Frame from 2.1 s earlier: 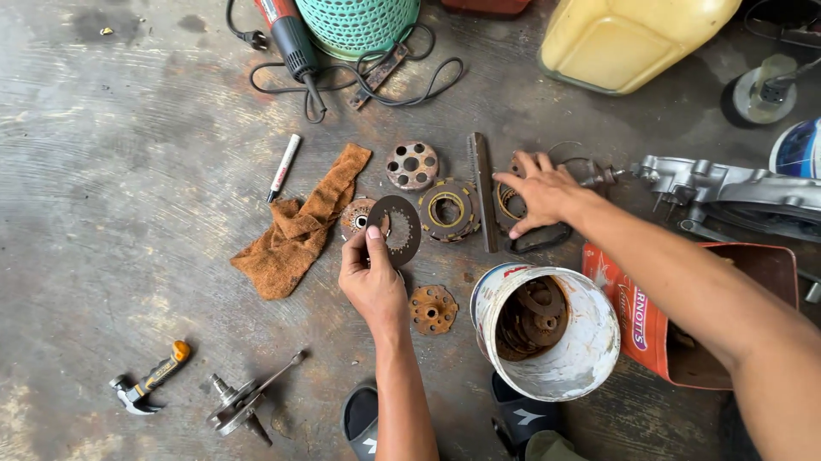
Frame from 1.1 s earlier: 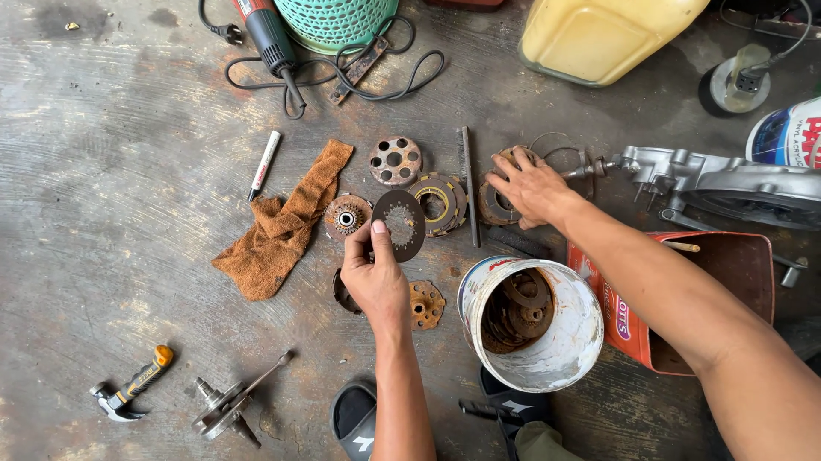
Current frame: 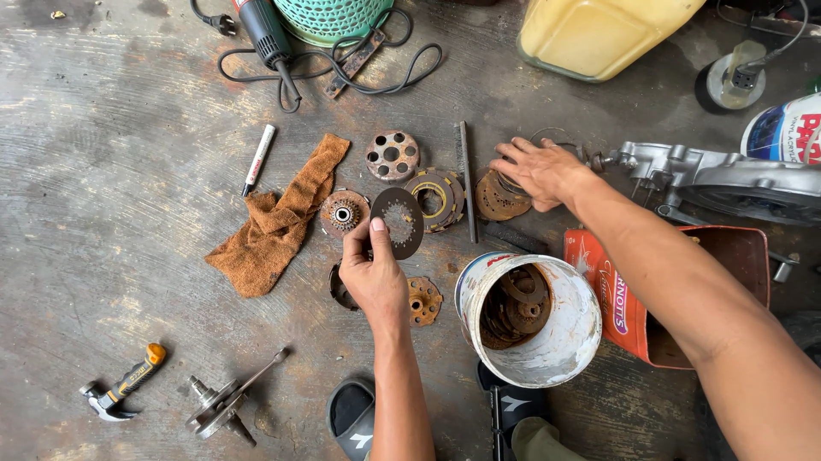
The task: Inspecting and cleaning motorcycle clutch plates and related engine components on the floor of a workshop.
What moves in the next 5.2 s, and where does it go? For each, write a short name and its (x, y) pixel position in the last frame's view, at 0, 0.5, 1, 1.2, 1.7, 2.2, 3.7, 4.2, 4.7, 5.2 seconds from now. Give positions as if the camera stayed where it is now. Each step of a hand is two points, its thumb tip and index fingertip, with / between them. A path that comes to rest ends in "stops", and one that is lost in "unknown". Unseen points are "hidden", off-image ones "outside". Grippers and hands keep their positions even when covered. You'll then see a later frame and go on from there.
dark steel clutch plate: (396, 223) (403, 225) (407, 225) (416, 225) (432, 231) (408, 217) (417, 225) (413, 223) (413, 224) (414, 231)
orange rusty clutch plate: (502, 195) (502, 195) (506, 192) (506, 184) (462, 216) (479, 178) (521, 200) (545, 179) (522, 192) (516, 198)
yellowish rusty clutch plate: hidden hidden hidden (510, 202) (510, 202) (510, 202) (510, 205) (494, 188) (470, 197) (465, 207)
rusty clutch hub with holes: (516, 172) (497, 162) (504, 155) (488, 148) stops
left hand: (381, 222)/(382, 221) (386, 223)/(389, 222) (383, 226)/(385, 223) (388, 230)/(390, 219) (408, 234)/(414, 219) (383, 232)/(386, 215) (393, 235)/(397, 219) (388, 234)/(392, 218) (387, 238)/(385, 219) (396, 237)/(405, 217)
right hand: (547, 200)/(503, 168) (499, 184)/(482, 152) (518, 194)/(528, 190) (527, 174)/(526, 181) (487, 202)/(476, 190) (497, 162)/(488, 156) (515, 206)/(519, 197) (512, 167)/(518, 170) (488, 168)/(489, 181) (484, 172)/(482, 188)

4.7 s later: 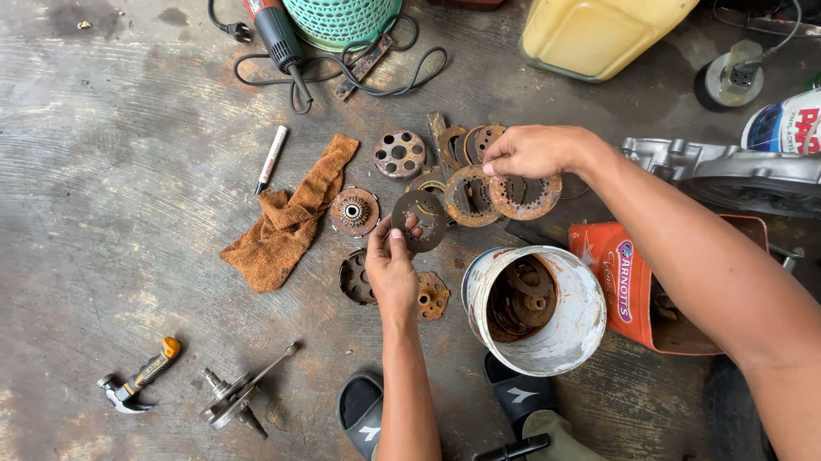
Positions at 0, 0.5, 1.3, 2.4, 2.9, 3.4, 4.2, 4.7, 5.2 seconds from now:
dark steel clutch plate: (418, 220) (420, 227) (439, 225) (349, 215) (360, 230) (332, 255) (332, 271) stops
orange rusty clutch plate: (525, 191) (508, 193) (501, 205) (270, 327) (500, 204) (445, 226) (402, 254) (412, 259) (406, 285)
yellowish rusty clutch plate: (475, 196) (469, 205) (463, 225) (405, 213) (372, 222) (338, 250) (339, 262) stops
wire brush: (446, 160) (446, 160) (446, 160) (446, 160) (446, 160) (446, 160) (446, 160) (446, 160) (395, 190)
left hand: (393, 233)/(392, 216) (402, 232)/(411, 213) (442, 233)/(443, 236) (379, 227)/(373, 216) (355, 242)/(357, 241) (321, 270)/(321, 267) (322, 283)/(321, 281) (323, 285)/(323, 284) (317, 288)/(321, 283)
right hand: (492, 167)/(493, 180) (488, 171)/(486, 186) (482, 188)/(473, 205) (440, 204)/(430, 201) (491, 177)/(494, 176) (451, 184)/(453, 184) (427, 215)/(426, 214) (426, 226)/(425, 226) (450, 183)/(470, 150)

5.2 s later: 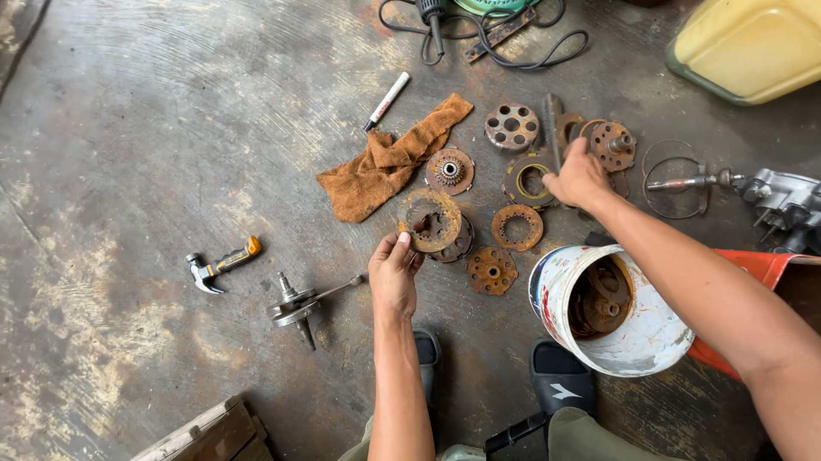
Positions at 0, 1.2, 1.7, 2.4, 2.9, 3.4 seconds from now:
dark steel clutch plate: (422, 225) (470, 248) (452, 216) (437, 248) (429, 262) (424, 276)
yellowish rusty clutch plate: (428, 220) (356, 218) (355, 238) (384, 242) (365, 238) (365, 238)
wire brush: (557, 143) (469, 163) (472, 164) (484, 177) (468, 182) (456, 198)
left hand: (404, 236)/(407, 233) (337, 205)/(335, 204) (339, 232)/(340, 229) (363, 222)/(358, 216) (398, 247)/(413, 254) (387, 256)/(417, 228)
right hand: (549, 176)/(579, 149) (482, 220)/(479, 206) (477, 219)/(478, 207) (463, 231)/(462, 228) (450, 247)/(452, 239) (442, 255)/(440, 248)

